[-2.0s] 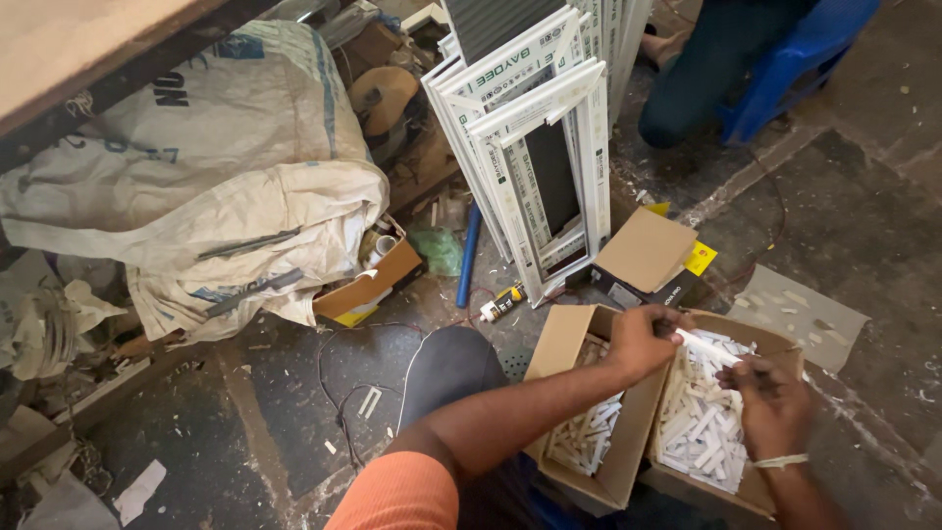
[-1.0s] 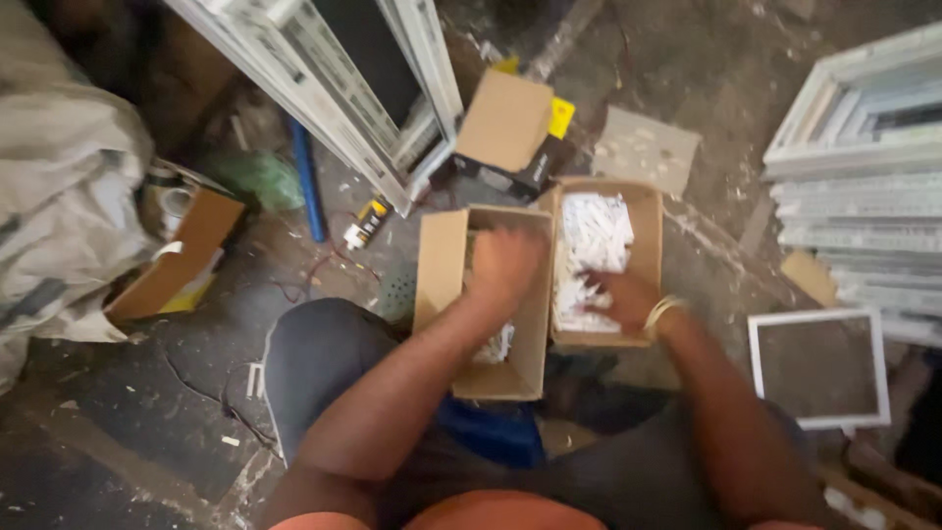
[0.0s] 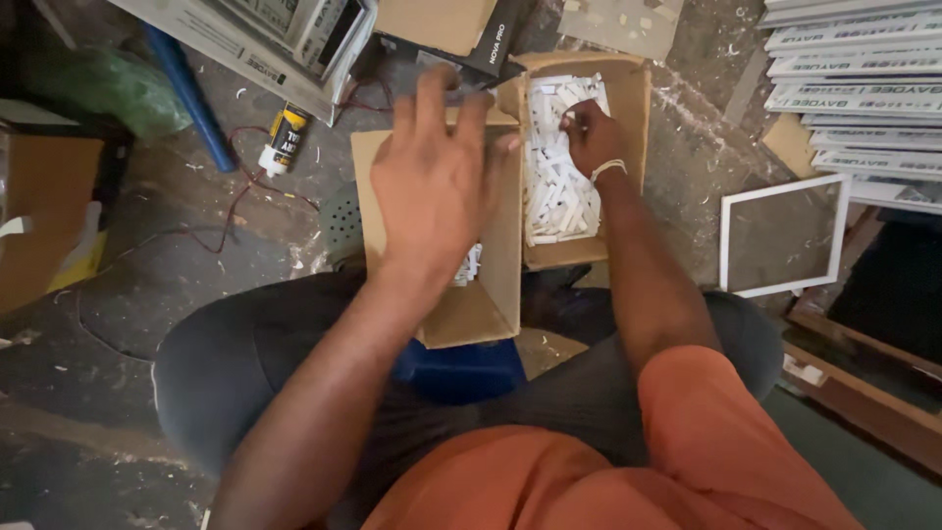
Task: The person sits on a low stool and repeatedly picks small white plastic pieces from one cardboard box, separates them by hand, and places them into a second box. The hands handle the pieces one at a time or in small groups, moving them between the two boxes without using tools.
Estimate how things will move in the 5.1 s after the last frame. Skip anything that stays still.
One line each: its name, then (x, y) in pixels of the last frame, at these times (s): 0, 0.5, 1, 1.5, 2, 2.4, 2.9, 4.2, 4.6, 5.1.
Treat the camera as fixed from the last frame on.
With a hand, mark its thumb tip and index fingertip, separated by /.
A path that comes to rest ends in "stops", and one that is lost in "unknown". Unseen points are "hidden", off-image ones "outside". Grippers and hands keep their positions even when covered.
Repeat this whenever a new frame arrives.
small white plastic piece: hidden hidden (604, 144) (540, 139) (544, 171) (543, 169) (568, 153) (582, 149) (599, 164) (581, 163)
small white plastic piece: hidden (556, 150) (648, 151) (638, 144) (575, 154) (586, 168) (606, 164) (601, 153) (606, 167) (595, 158)
left hand: (509, 140)/(483, 99) (527, 149)/(509, 116) (597, 172)/(597, 148) (551, 171)/(545, 158) (554, 202)/(533, 194) (559, 201)/(543, 194) (565, 185)/(547, 174) (570, 182)/(562, 156) (578, 218)/(589, 175) (551, 195)/(576, 164)
right hand: (557, 109)/(565, 101) (524, 151)/(537, 135) (607, 155)/(609, 138) (643, 127)/(629, 92) (569, 177)/(593, 128) (576, 188)/(599, 134) (597, 180)/(635, 137) (586, 172)/(617, 140) (589, 183)/(616, 141) (619, 144)/(605, 130)

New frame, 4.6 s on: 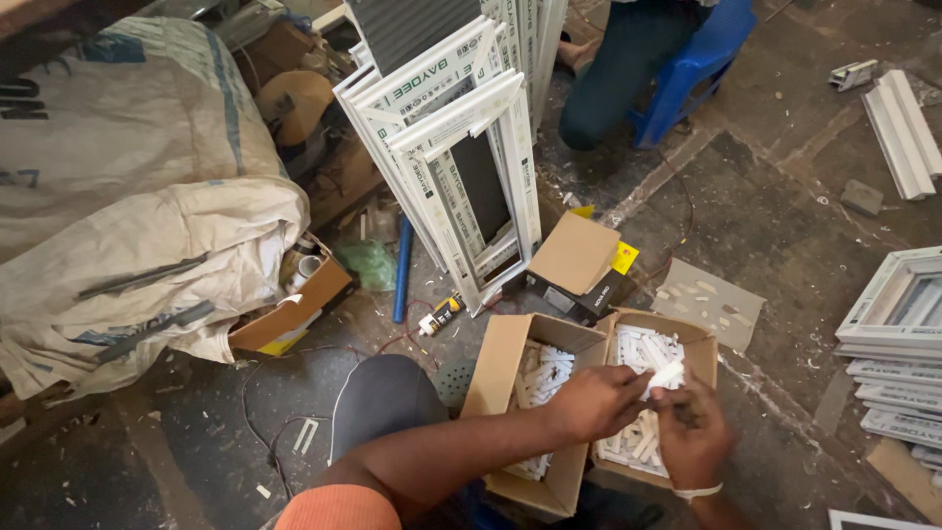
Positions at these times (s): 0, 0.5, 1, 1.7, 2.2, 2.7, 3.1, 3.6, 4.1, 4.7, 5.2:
small white plastic piece: (664, 375) (652, 380) (640, 370) (626, 335) hidden hidden hidden hidden hidden hidden hidden
small white plastic piece: (670, 380) (664, 379) (654, 369) (645, 353) hidden hidden hidden hidden hidden hidden hidden
bunch of small white plastic pieces: hidden hidden hidden hidden hidden hidden hidden hidden hidden (646, 365) (612, 364)
left hand: (642, 409)/(653, 375) (624, 396)/(647, 378) (608, 388)/(623, 373) (617, 324)/(623, 309) (552, 367)/(558, 361) (581, 378)/(587, 342) (588, 380)/(590, 346) (592, 381)/(588, 359) (591, 371)/(594, 336) (662, 397)/(639, 318) (633, 361)/(635, 365)
right hand: (657, 394)/(681, 368) (685, 373)/(675, 364) (672, 366)/(663, 361) (658, 367)/(655, 359) (664, 362)/(671, 350) (646, 363)/(674, 354) (620, 416)/(664, 393) (598, 403)/(646, 381) (628, 402)/(643, 377) (648, 384)/(650, 350) (598, 395)/(611, 364)

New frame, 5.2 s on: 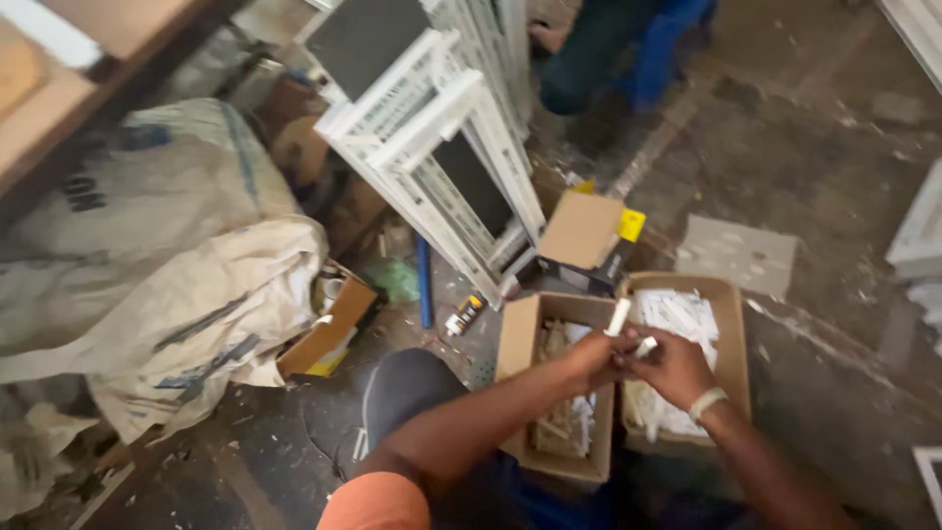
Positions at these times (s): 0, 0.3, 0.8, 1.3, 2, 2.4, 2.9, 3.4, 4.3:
bunch of small white plastic pieces: (630, 330) (635, 345) (617, 316) (626, 315) (633, 307) (633, 310) (640, 299) (642, 310) (656, 300)
left hand: (647, 323)/(651, 326) (631, 324)/(648, 332) (612, 319)/(616, 308) (624, 325)/(615, 323) (623, 305)/(621, 294) (633, 302)/(631, 290) (620, 286)/(631, 292) (636, 305)/(648, 305) (655, 296)/(658, 288)
right hand: (622, 363)/(631, 330) (634, 369)/(636, 344) (639, 346)/(641, 320) (651, 336)/(676, 309) (666, 329)/(660, 331) (664, 331)/(656, 331) (690, 310)/(680, 309) (652, 329)/(664, 311) (671, 326)/(680, 302)

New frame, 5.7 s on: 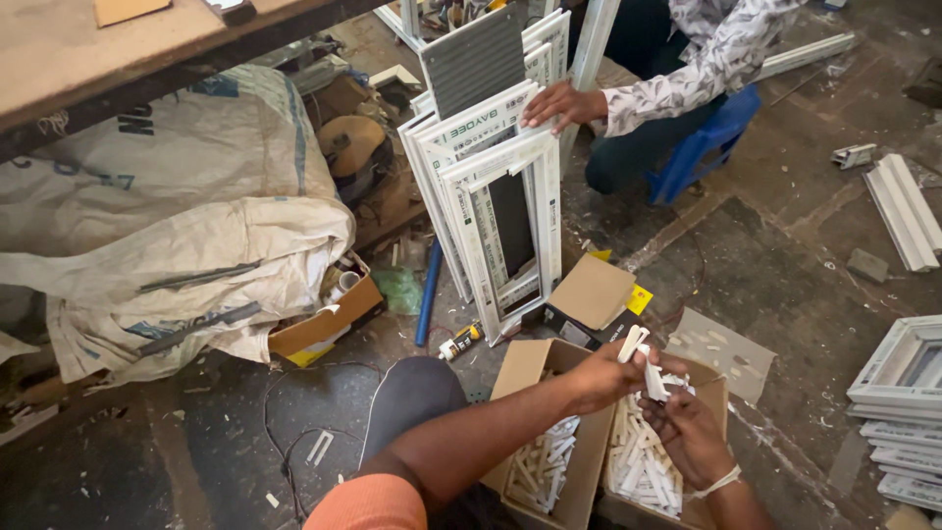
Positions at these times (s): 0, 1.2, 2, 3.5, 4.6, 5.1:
bunch of small white plastic pieces: (649, 367) (642, 359) (639, 410) (643, 383) (650, 391) (656, 406)
left hand: (648, 354)/(657, 359) (650, 356)/(644, 349) (648, 432)/(638, 413) (641, 376)/(637, 372) (631, 403)/(647, 370) (648, 422)/(661, 384)
right hand: (674, 392)/(655, 385) (664, 397)/(665, 381) (654, 402)/(646, 396) (654, 411)/(661, 388) (638, 406)/(663, 383) (651, 427)/(671, 397)

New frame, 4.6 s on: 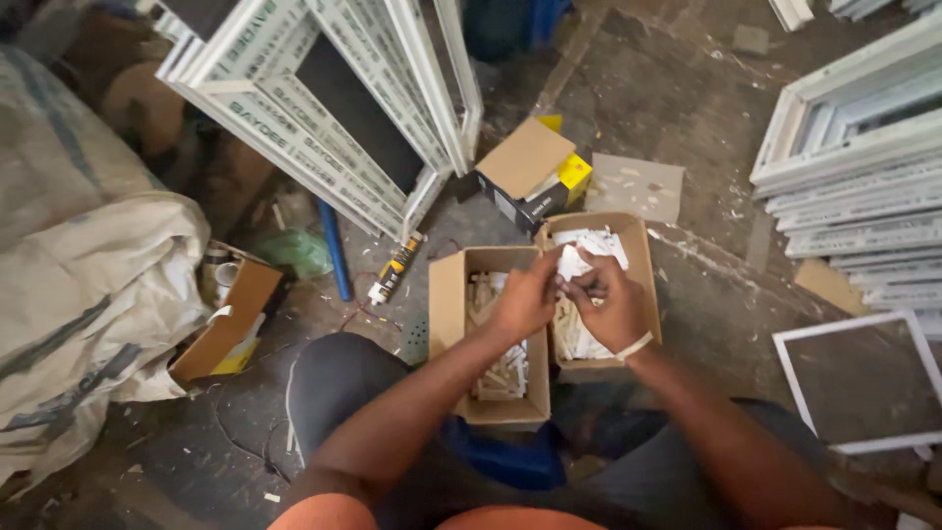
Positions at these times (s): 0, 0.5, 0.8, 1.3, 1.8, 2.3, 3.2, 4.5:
bunch of small white plastic pieces: (571, 265) (581, 276) (575, 256) (590, 266) (590, 257) (558, 289) (552, 251) (558, 265)
left hand: (558, 282)/(563, 245) (578, 294)/(580, 253) (572, 273)/(567, 242) (587, 289)/(589, 279) (580, 279)/(582, 266) (537, 281)/(538, 275) (547, 219)/(543, 209) (566, 257)/(563, 240)
right hand: (564, 284)/(581, 254) (582, 298)/(591, 263) (583, 278)/(581, 244) (600, 255)/(598, 247) (599, 246)/(600, 241) (565, 300)/(571, 292) (567, 288)/(568, 288) (555, 288)/(554, 289)

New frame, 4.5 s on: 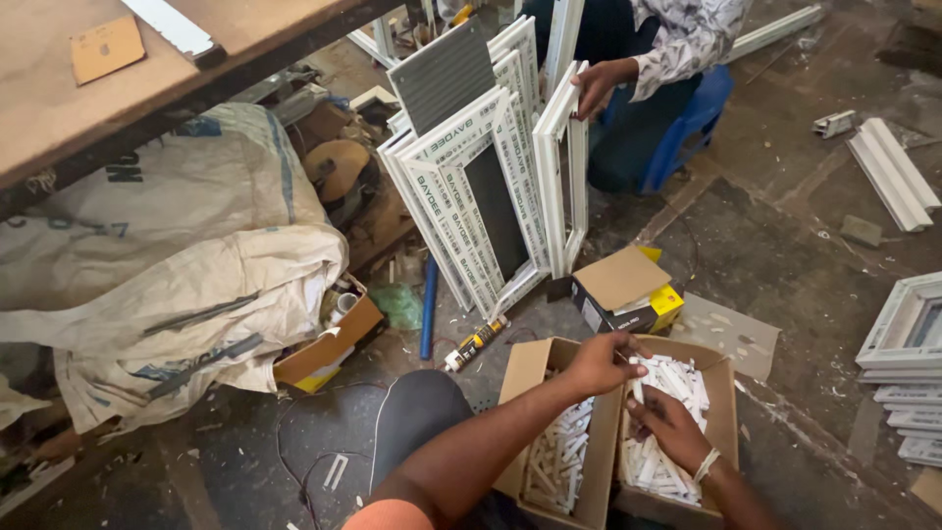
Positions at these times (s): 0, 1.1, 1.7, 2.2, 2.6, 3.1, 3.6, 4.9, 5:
left hand: (649, 372)/(648, 356) (614, 390)/(608, 375) (616, 447)/(606, 433) (609, 387)/(583, 368) (603, 368)/(581, 348) (674, 368)/(658, 345) (694, 361)/(677, 355) (635, 337)/(625, 334) (624, 344)/(616, 337)
right hand: (630, 402)/(627, 405) (632, 437)/(631, 402) (622, 475)/(628, 448) (621, 445)/(625, 421) (635, 450)/(640, 426) (641, 440)/(640, 419) (602, 411)/(601, 395) (684, 409)/(691, 386) (663, 383)/(669, 352)

